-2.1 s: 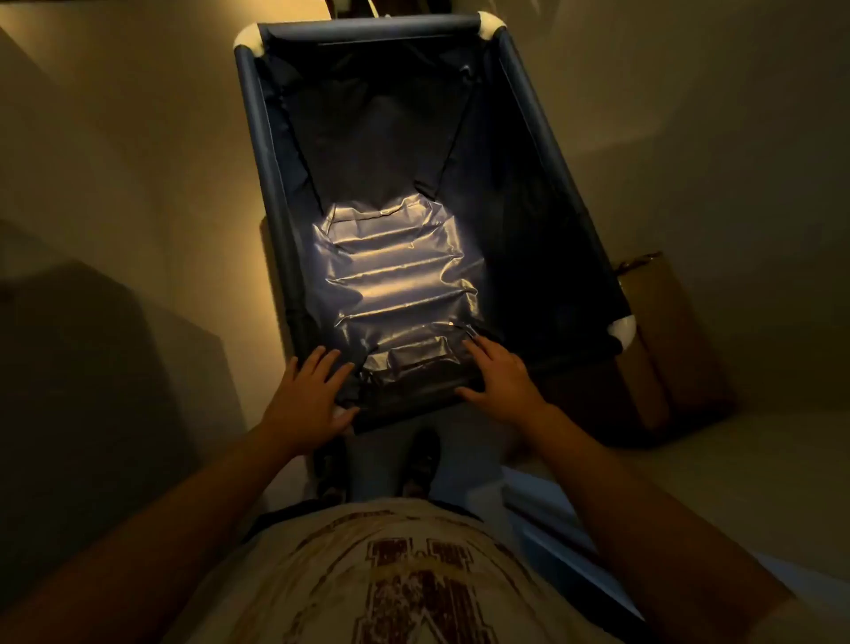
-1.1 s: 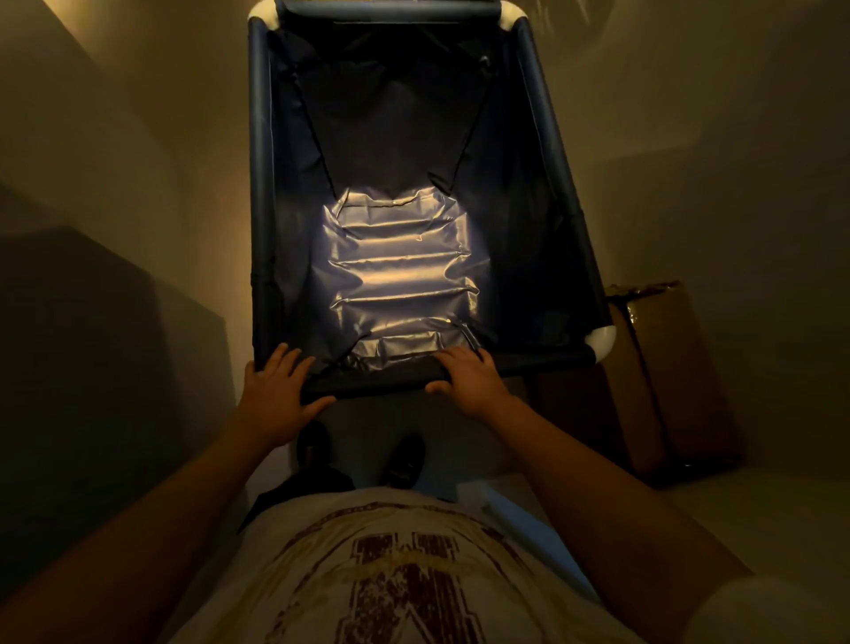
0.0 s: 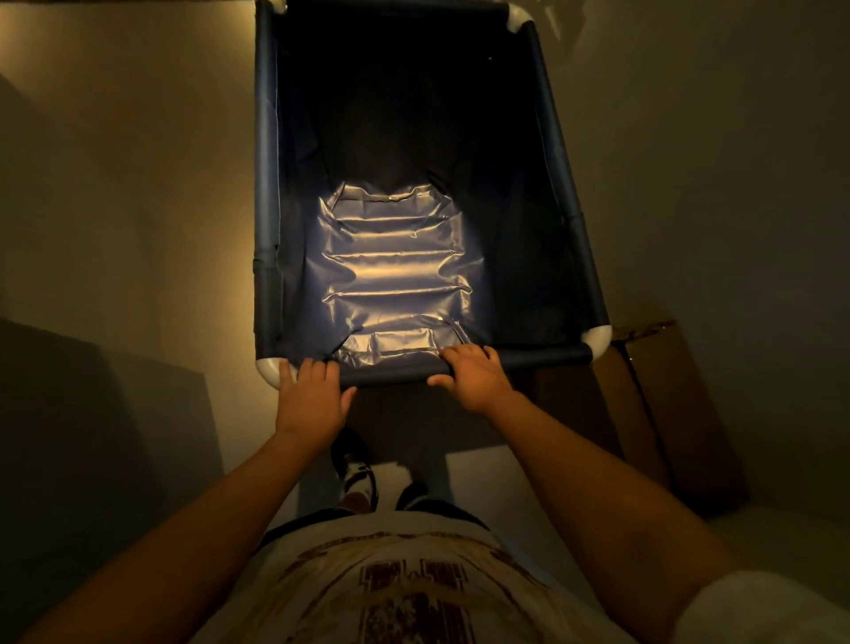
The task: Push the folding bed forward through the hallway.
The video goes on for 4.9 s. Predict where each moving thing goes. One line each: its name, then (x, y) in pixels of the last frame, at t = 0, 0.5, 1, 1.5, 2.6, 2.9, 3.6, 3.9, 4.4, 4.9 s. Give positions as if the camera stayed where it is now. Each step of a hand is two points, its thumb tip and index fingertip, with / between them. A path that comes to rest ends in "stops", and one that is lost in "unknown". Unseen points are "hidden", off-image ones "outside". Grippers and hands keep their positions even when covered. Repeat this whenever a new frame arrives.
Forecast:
navy fabric folding bed (cart-like frame with white corners): (412, 183) (411, 148) (426, 124) (426, 109) (376, 17) outside outside outside outside outside
left hand: (350, 388)/(333, 373) (381, 343)/(372, 327) (411, 314)/(388, 308) (412, 292)/(387, 285) (375, 192)/(357, 193) (366, 165)/(346, 181) (358, 115)/(340, 118) (347, 98)/(331, 102) (317, 65)/(317, 68) (282, 14)/(273, 18)
right hand: (431, 374)/(441, 352) (493, 327)/(491, 314) (487, 304)/(489, 292) (484, 278)/(489, 272) (467, 176)/(470, 170) (462, 149)/(464, 145) (461, 69)/(463, 74) (455, 49)/(452, 49) (418, 6)/(417, 5) outside

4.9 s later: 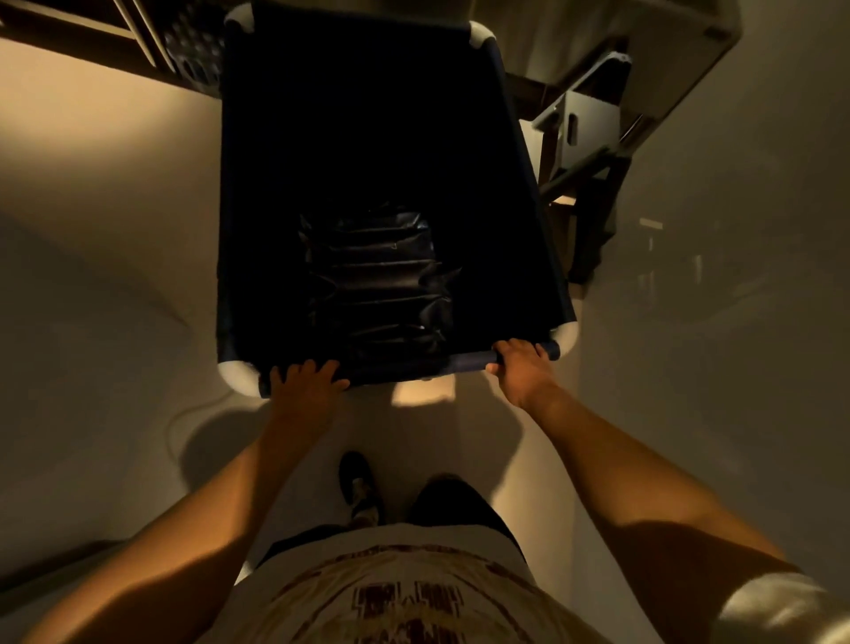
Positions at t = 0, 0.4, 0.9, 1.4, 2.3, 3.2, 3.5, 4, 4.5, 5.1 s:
navy fabric folding bed (cart-like frame with white corners): (380, 191) (382, 145) (386, 92) (384, 76) (386, 118) (349, 73) (332, 62) (327, 66) (356, 99) (392, 140)
left hand: (339, 381)/(334, 365) (333, 329)/(331, 312) (332, 260)/(324, 251) (333, 242)/(324, 233) (331, 293)/(323, 283) (359, 255)/(347, 249) (365, 248)/(353, 242) (376, 249)/(365, 242) (409, 275)/(395, 276) (450, 317)/(430, 316)
right hand: (494, 361)/(497, 344) (483, 311)/(485, 302) (470, 248)/(473, 245) (467, 228)/(469, 226) (473, 284)/(478, 274) (478, 207)/(475, 201) (473, 183)/(469, 180) (472, 170)/(467, 167) (504, 205)/(498, 201) (542, 246)/(532, 234)

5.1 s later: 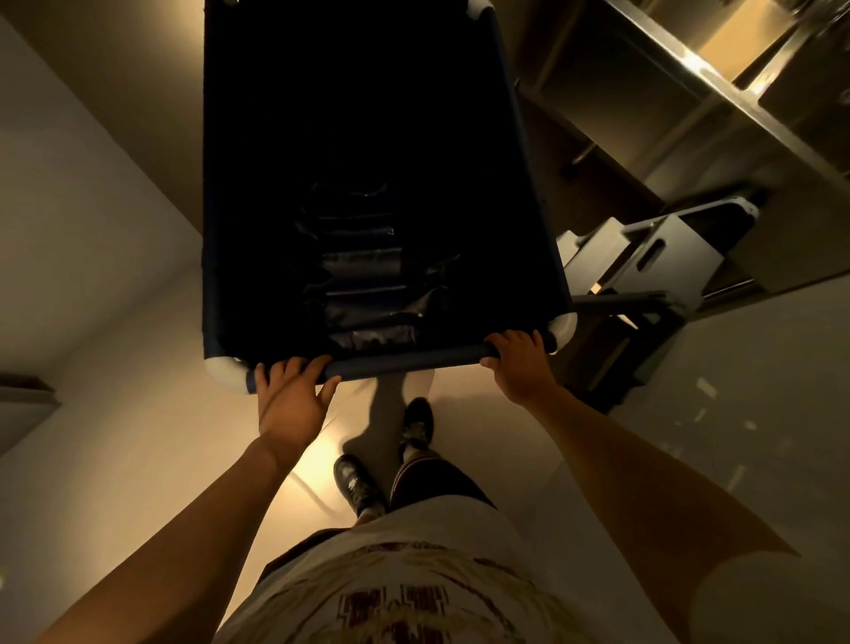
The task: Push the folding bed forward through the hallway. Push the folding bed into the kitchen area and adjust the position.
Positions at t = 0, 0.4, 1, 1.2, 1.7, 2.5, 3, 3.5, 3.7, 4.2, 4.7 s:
navy fabric folding bed (cart-like frame with white corners): (372, 173) (371, 161) (380, 107) (377, 87) (342, 38) outside outside outside outside outside outside
left hand: (333, 375)/(325, 362) (336, 366)/(330, 350) (340, 302)/(324, 285) (338, 279)/(323, 264) (335, 226)/(318, 214) (315, 152)/(304, 148) (298, 101)/(286, 101) (271, 50)/(260, 52) (260, 37)/(249, 40) (231, 14)/(217, 10) outside
right hand: (486, 358)/(489, 339) (484, 340)/(486, 325) (475, 272)/(477, 263) (473, 251)/(474, 243) (457, 187)/(458, 179) (429, 110)/(423, 99) (406, 60)/(399, 52) (369, 4)/(363, 1) outside outside outside

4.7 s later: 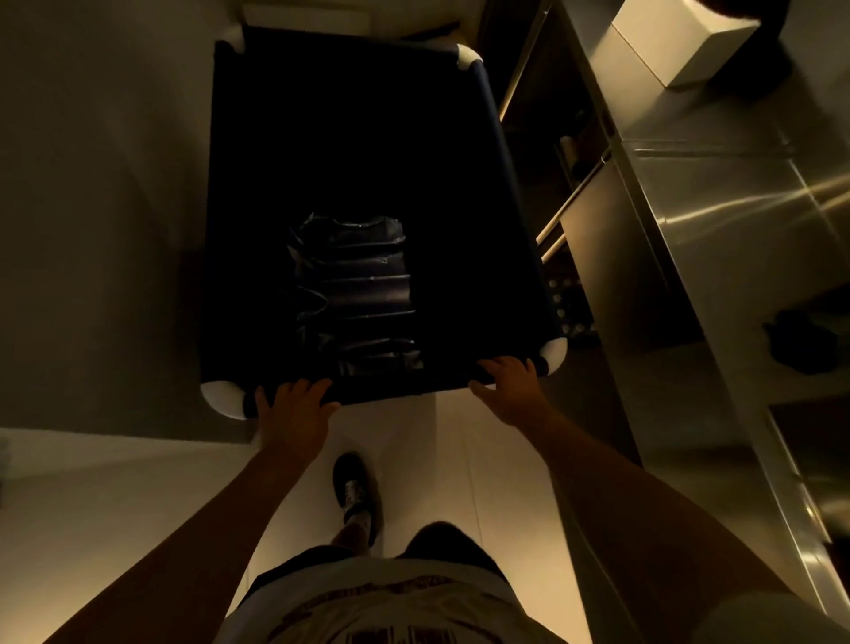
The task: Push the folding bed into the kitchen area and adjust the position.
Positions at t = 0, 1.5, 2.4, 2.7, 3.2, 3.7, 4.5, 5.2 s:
navy fabric folding bed (cart-like frame with white corners): (365, 212) (362, 73) (355, 40) (365, 47) (377, 63) (367, 101) (332, 150) (317, 162)
left hand: (333, 403)/(325, 385) (323, 230)/(309, 234) (309, 189)/(300, 191) (299, 189)/(290, 190) (280, 187)/(276, 184) (251, 212)/(249, 204) (216, 281)/(214, 269) (219, 307)/(216, 294)
right hand: (472, 379)/(479, 360) (446, 211)/(453, 217) (426, 180)/(437, 189) (416, 192)/(429, 202) (393, 215)/(408, 232) (365, 254)/(380, 272) (341, 320)/(359, 329) (352, 337)/(372, 343)

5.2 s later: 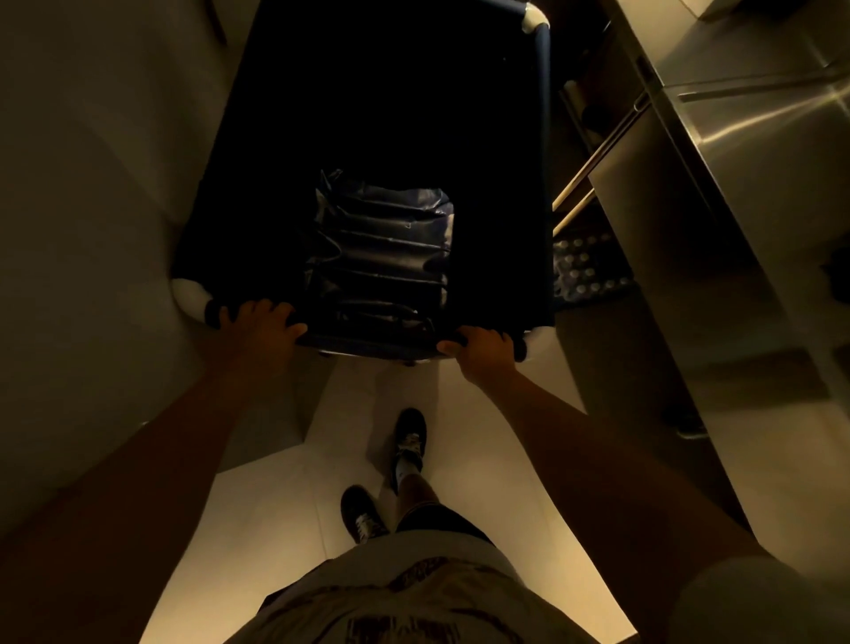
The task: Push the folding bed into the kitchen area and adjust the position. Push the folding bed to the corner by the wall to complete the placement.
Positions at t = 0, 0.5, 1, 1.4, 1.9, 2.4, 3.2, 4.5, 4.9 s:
navy fabric folding bed (cart-like frame with white corners): (380, 159) (364, 147) (335, 129) (331, 115) (334, 101) (330, 64) outside outside outside
left hand: (299, 328)/(288, 313) (309, 326)/(294, 314) (323, 324)/(305, 319) (321, 306)/(304, 305) (319, 297)/(299, 293) (310, 264)/(292, 255) (284, 165)/(267, 168) (256, 60)/(246, 62) (261, 27)/(247, 28)
right hand: (440, 339)/(454, 340) (448, 323)/(459, 319) (455, 286)/(461, 273) (453, 269)/(455, 261) (451, 258)/(454, 253) (440, 225)/(446, 224) (406, 136)/(415, 136) (370, 32)/(376, 41) (362, 5)/(368, 17)

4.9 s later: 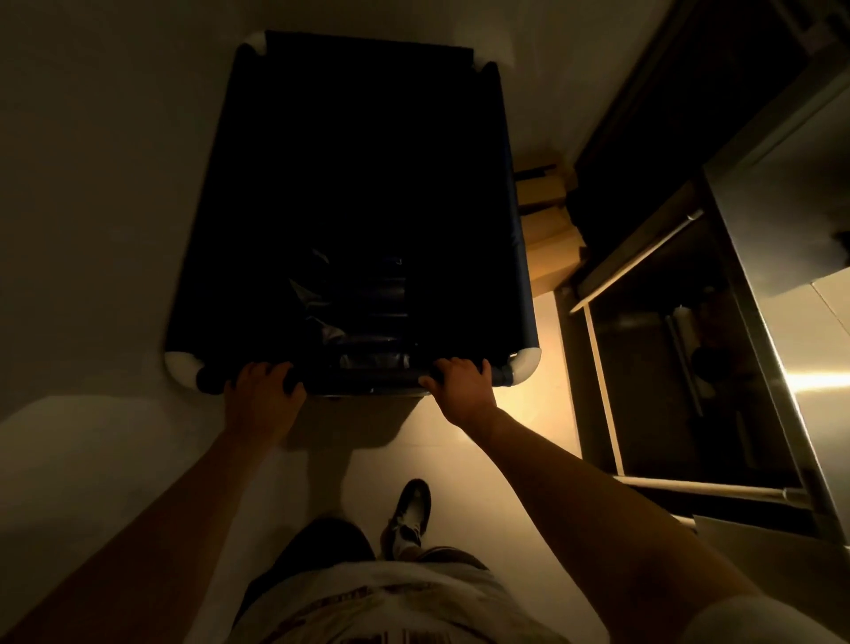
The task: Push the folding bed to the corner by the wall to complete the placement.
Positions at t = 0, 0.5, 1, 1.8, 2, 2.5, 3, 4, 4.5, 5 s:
navy fabric folding bed (cart-like frame with white corners): (360, 207) (354, 156) (349, 118) (356, 89) (360, 90) (369, 95) (359, 91) stops
left hand: (296, 387)/(284, 372) (302, 326)/(293, 311) (312, 280)/(299, 273) (316, 251)/(303, 243) (316, 246)/(301, 244) (310, 250)/(298, 255) (314, 231)/(303, 252) (312, 230)/(305, 248) (312, 225)/(307, 246) (310, 232)/(304, 246)
right hand: (427, 375)/(434, 368) (445, 321)/(445, 313) (444, 276)/(442, 272) (443, 246)/(442, 243) (443, 247)/(440, 242) (438, 245)/(446, 246) (441, 225)/(444, 242) stops

